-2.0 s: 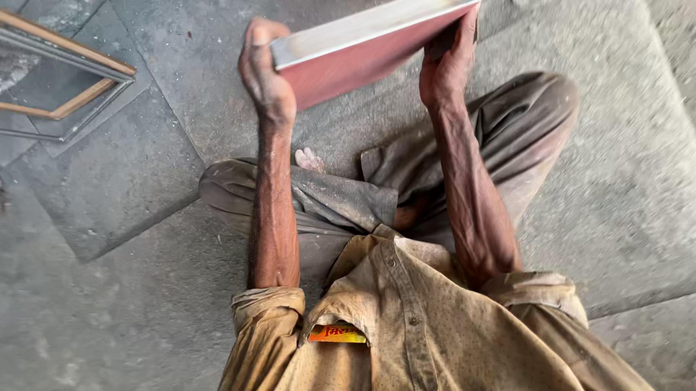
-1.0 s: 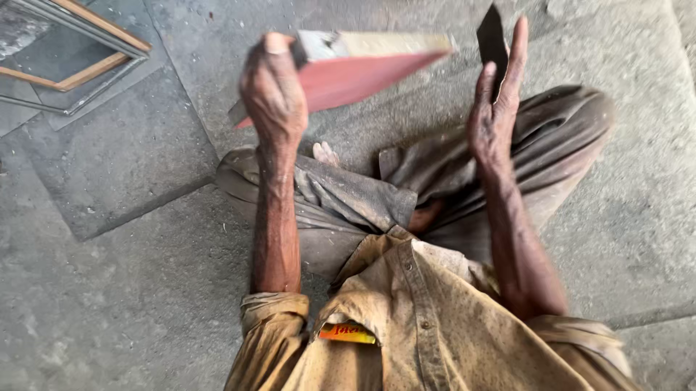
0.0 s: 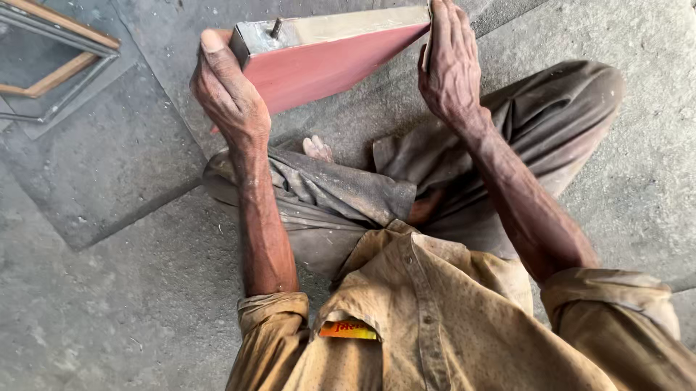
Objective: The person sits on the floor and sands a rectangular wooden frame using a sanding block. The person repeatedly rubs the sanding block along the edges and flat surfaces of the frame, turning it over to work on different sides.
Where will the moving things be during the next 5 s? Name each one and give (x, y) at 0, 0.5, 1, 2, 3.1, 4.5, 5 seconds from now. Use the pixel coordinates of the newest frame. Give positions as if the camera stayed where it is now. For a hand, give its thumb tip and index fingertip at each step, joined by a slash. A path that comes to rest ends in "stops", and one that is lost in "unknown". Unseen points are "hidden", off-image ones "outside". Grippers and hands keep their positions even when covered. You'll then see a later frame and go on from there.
red-faced rectangular framed panel: (321, 65) (311, 74) (332, 49) (313, 46) (315, 51) (279, 82) (296, 78)
grey sandpaper piece: (427, 46) (403, 39) (391, 27) hidden (361, 86) (278, 41) (314, 56)
left hand: (211, 52)/(241, 48) (196, 60)/(228, 57) (234, 17)/(256, 18) (175, 11)/(209, 12) (218, 18)/(246, 20) outside (293, 3)/outside
right hand: (415, 41)/outside (401, 70)/(411, 31) (394, 72)/(403, 25) (420, 28)/outside (358, 75)/(374, 17) (302, 81)/(271, 16) (322, 91)/(305, 20)

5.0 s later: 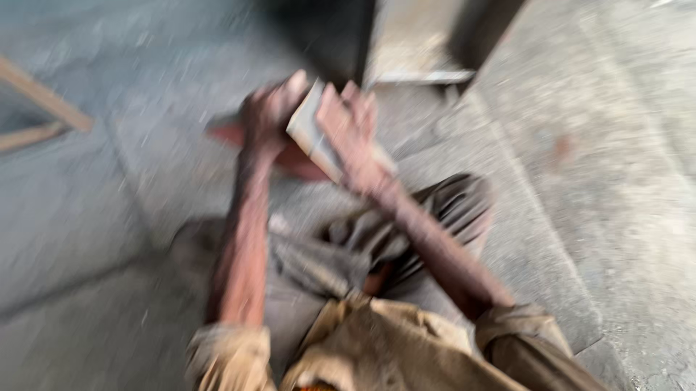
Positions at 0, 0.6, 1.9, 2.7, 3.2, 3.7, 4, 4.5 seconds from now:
red-faced rectangular framed panel: (294, 150) (275, 147) (278, 152) (264, 153) (268, 146) (283, 142) (276, 143) (282, 147)
grey sandpaper piece: (315, 133) (326, 149) (282, 97) (277, 105) (315, 116) (277, 150) (378, 137) (361, 138)
left hand: (302, 101)/(294, 93) (256, 101)/(265, 97) (237, 108)/(251, 109) (212, 112)/(235, 114) (198, 111)/(221, 112) (194, 115)/(216, 123) (170, 106)/(199, 111) (182, 124)/(206, 135)
right hand: (315, 159)/(317, 108) (345, 165)/(330, 134) (306, 114)/(266, 127) (299, 137)/(257, 124) (325, 144)/(304, 115) (309, 158)/(298, 120) (386, 146)/(389, 124) (353, 154)/(365, 134)

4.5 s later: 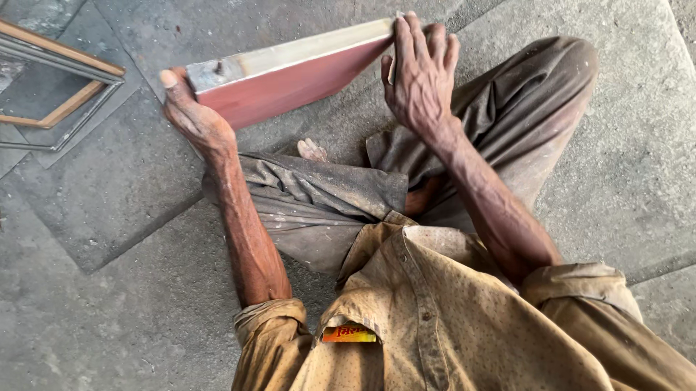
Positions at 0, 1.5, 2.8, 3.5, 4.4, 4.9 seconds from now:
red-faced rectangular framed panel: (294, 76) (268, 68) (313, 99) (373, 45) (278, 98) (279, 104)
grey sandpaper piece: (400, 38) hidden outside outside (342, 118) hidden
left hand: (163, 83)/(203, 80) (206, 37)/(227, 41) (178, 122)/(213, 111) (241, 108)/(241, 88) (206, 98)/(182, 99) (201, 107)/(195, 104)
right hand: (391, 66)/(406, 30) (300, 52)/outside (433, 0)/(406, 1) outside (358, 121)/(340, 93) (349, 134)/(329, 117)

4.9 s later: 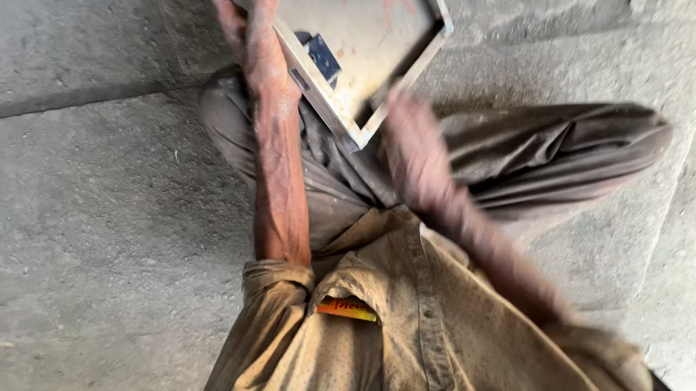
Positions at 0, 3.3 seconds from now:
right hand: (402, 113)/(400, 89) (326, 92)/(335, 36)

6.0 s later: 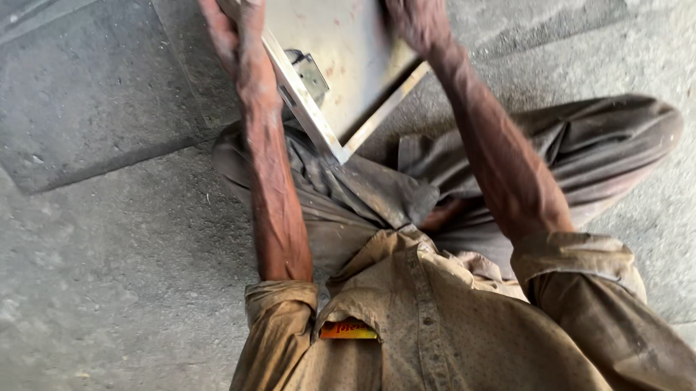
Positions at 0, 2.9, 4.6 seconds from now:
red-faced rectangular framed panel: (343, 54) (334, 53) (356, 58)
left hand: (253, 17)/outside (253, 14)/outside (319, 52)/outside

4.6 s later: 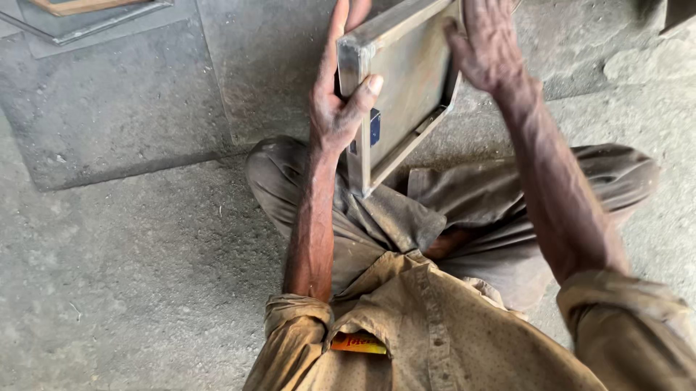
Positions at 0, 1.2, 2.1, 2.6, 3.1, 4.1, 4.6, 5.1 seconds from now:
red-faced rectangular framed panel: (402, 87) (389, 73) (401, 97) (411, 93) (420, 90) (466, 87) (475, 88) (469, 84)
grey sandpaper piece: hidden (404, 45) (526, 72) hidden hidden (487, 100) (525, 72) (500, 53)
left hand: (370, 78)/(332, 14) (346, 41)/(326, 6) (385, 64)/(382, 63) unknown
right hand: (419, 35)/outside (412, 45)/outside (492, 65)/(481, 44) (412, 168)/(385, 141) (400, 158)/(382, 132) (527, 78)/(502, 62) (542, 99)/(528, 71) (477, 112)/(469, 83)

